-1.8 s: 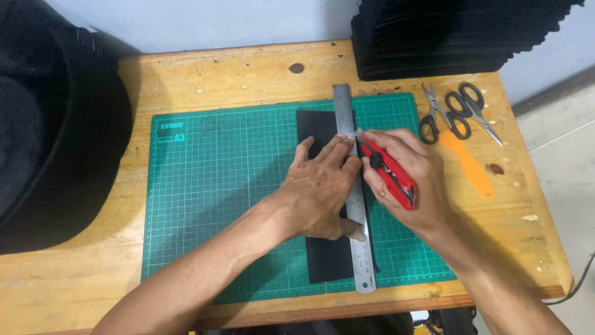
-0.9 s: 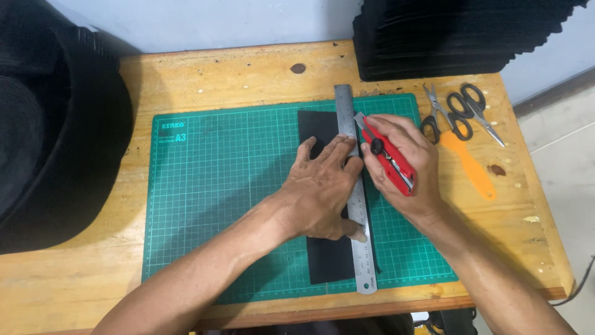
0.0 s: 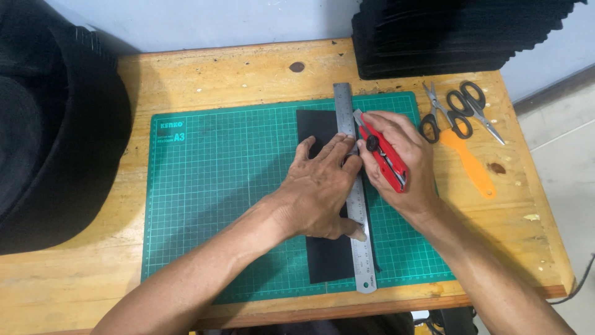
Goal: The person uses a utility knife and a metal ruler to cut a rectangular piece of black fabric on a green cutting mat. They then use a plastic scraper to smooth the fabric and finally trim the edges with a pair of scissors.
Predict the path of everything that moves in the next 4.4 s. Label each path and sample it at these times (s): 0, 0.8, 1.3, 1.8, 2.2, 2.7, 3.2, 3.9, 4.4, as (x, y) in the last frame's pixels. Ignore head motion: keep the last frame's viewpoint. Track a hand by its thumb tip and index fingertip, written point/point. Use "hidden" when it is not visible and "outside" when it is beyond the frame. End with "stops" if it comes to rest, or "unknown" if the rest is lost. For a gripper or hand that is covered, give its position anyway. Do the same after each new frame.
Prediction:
red utility knife: (383, 154) (390, 148) (383, 161) (384, 172) (389, 179) (391, 192) (395, 204) (396, 233) (395, 257)
right hand: (359, 141)/(363, 115) (364, 137)/(371, 113) (361, 148)/(363, 122) (367, 161)/(365, 138) (371, 168)/(367, 144) (369, 180)/(367, 154) (373, 193)/(370, 168) (375, 215)/(376, 188) (379, 236)/(377, 210)

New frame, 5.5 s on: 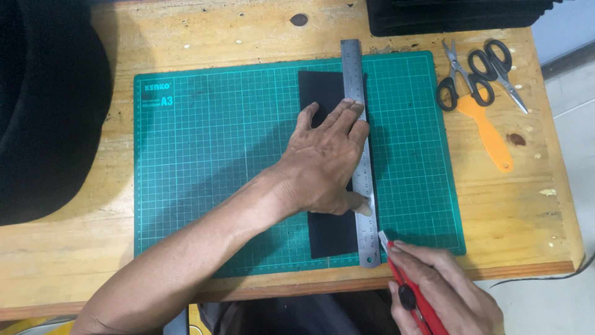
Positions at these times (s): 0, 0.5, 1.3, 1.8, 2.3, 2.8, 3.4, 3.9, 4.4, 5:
red utility knife: (416, 298) (485, 226) (431, 106) (431, 106) (431, 106) (431, 106) (423, 131) (468, 110) stops
metal ruler: (363, 158) (365, 159) (378, 129) (385, 110) (385, 110) (385, 110) (385, 110) (385, 110) (385, 110) (389, 121)
rectangular black fabric piece: (333, 164) (335, 165) (343, 169) (294, 167) (284, 186) (279, 169) (282, 174) (285, 174) (284, 175) (289, 179)
thin black fabric strip: (376, 195) (376, 195) (376, 195) (376, 195) (355, 188) (409, 94) (575, 244) hidden hidden hidden
left hand: (367, 214)/(364, 129) (370, 214)/(364, 127) (321, 123)/(288, 47) (275, 110)/(279, 91) (283, 119)/(280, 96) (279, 100)/(279, 87) (270, 94)/(268, 70) (265, 89)/(260, 74) (268, 89)/(261, 76) (255, 98)/(254, 80)
right hand: (397, 279)/(386, 246) (444, 208)/(446, 166) (370, 143)/(370, 116) (330, 95)/(328, 73) (325, 124)/(322, 136) (421, 109)/(405, 119) (425, 177)/(437, 144) (475, 168)/(474, 146) (498, 217)/(501, 205) (358, 61)/(379, 50)

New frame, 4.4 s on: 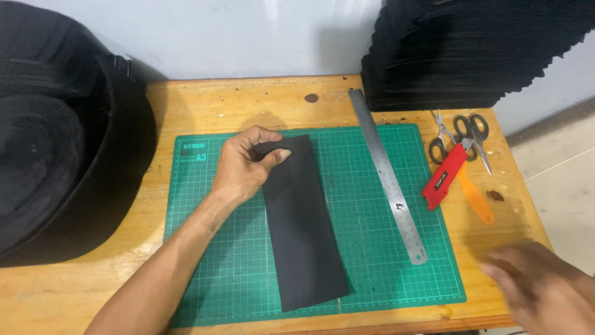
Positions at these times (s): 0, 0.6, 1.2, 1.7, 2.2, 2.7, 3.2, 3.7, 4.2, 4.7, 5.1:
metal ruler: (387, 176) (387, 179) (352, 206) (274, 155) (233, 180) (231, 201) (234, 273) (248, 333) outside outside outside
left hand: (287, 152)/(282, 142) (276, 158)/(276, 145) (264, 137)/(264, 145) (262, 169)/(269, 163) (221, 188)/(233, 185) (211, 213)/(222, 205) (208, 284)/(222, 273) (219, 330)/(232, 315) (215, 330)/(232, 311) (212, 332)/(232, 307) (214, 332)/(232, 312)
right hand: (492, 266)/(493, 255) (359, 131)/(375, 123) (346, 132)/(351, 132) (340, 110)/(347, 126) (342, 114)/(333, 79) (331, 190)/(321, 166) (339, 243)/(330, 238) (349, 279)/(340, 278) (349, 283)/(340, 280) stops

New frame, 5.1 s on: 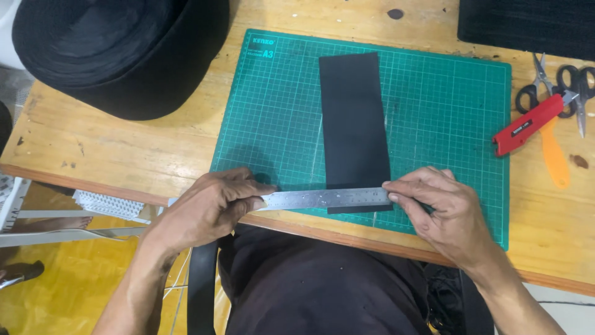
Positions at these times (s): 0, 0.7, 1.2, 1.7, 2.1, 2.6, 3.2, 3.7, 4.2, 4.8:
metal ruler: (284, 200) (282, 201) (280, 201) (283, 198) (287, 128) (287, 114) (285, 114) (280, 116) (281, 111) (285, 58)
left hand: (256, 203)/(273, 193) (253, 201)/(272, 190) (252, 200)/(273, 190) (253, 202)/(274, 187) (266, 132)/(277, 132) (266, 114)/(281, 109) (265, 116)/(280, 107) (258, 118)/(275, 109) (261, 112)/(274, 106) (263, 63)/(277, 58)
right hand: (391, 196)/(383, 189) (391, 197)/(383, 189) (390, 197)/(382, 189) (392, 193)/(384, 187) (394, 114)/(388, 111) (384, 102)/(377, 102) (382, 104)/(376, 101) (379, 104)/(376, 101) (380, 97)/(375, 93) (371, 44)/(375, 21)

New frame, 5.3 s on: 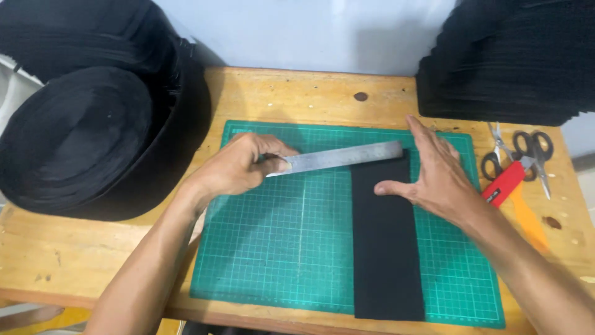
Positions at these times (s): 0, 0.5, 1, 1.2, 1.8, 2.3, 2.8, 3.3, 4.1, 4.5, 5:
metal ruler: (305, 162) (334, 144) (333, 140) (335, 139) (333, 138) (328, 139) (331, 133) (337, 140) (386, 174) (442, 150) (434, 150)
rectangular black fabric piece: (385, 234) (390, 233) (390, 233) (390, 233) (390, 233) (390, 233) (390, 233) (390, 233) (390, 233) (378, 233) (354, 185)
left hand: (285, 165)/(298, 160) (310, 146)/(321, 144) (308, 138)/(319, 138) (311, 138)/(323, 140) (311, 139)/(323, 140) (311, 141)/(324, 136) (309, 135)/(320, 132) (323, 147)/(333, 140) (367, 178)/(375, 172) (367, 201)/(361, 145) (334, 129)/(310, 105)
right hand: (375, 192)/(407, 117) (417, 146)/(410, 139) (410, 143)/(404, 138) (411, 144)/(405, 139) (412, 144)/(406, 139) (412, 144)/(405, 138) (422, 139)/(418, 118) (414, 148)/(414, 138) (391, 170)/(397, 156) (456, 149)/(441, 142) (537, 147)/(524, 144)

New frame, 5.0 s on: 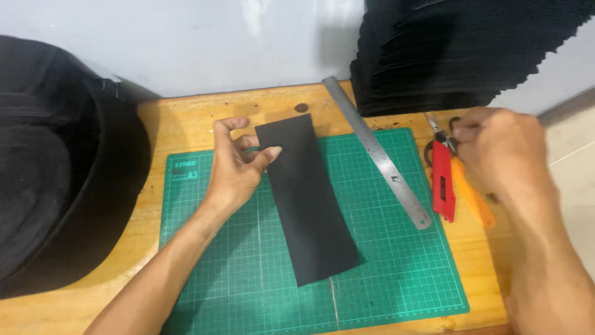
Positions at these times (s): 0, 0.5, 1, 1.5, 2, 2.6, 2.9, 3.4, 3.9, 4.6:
red utility knife: (443, 179) (443, 179) (427, 185) (441, 192) (441, 192) (441, 192) (441, 192) (441, 192) (441, 192) (410, 149)
rectangular black fabric piece: (306, 200) (307, 202) (301, 189) (296, 178) (287, 160) (280, 158) (290, 156) (311, 193) (294, 220) (283, 214)
black-handled scissors with short blades: (440, 137) (440, 137) (435, 139) (405, 135) (349, 168) (355, 163) stops
left hand: (275, 149)/(247, 129) (283, 154)/(277, 143) (287, 161)/(279, 152) (285, 159)/(275, 147) (279, 153)/(247, 131) (273, 152)/(267, 138) (278, 153)/(268, 140) (325, 190)/(292, 173) (286, 187)/(301, 187) (285, 179)/(258, 134)
right hand: (467, 132)/(457, 130) (432, 145)/(438, 143) (427, 151)/(450, 142) (413, 154)/(416, 136) (355, 188)/(368, 149) (359, 182)/(378, 164) (335, 201)/(338, 186) (324, 250)/(298, 227) (312, 280)/(305, 230) (417, 139)/(406, 138)

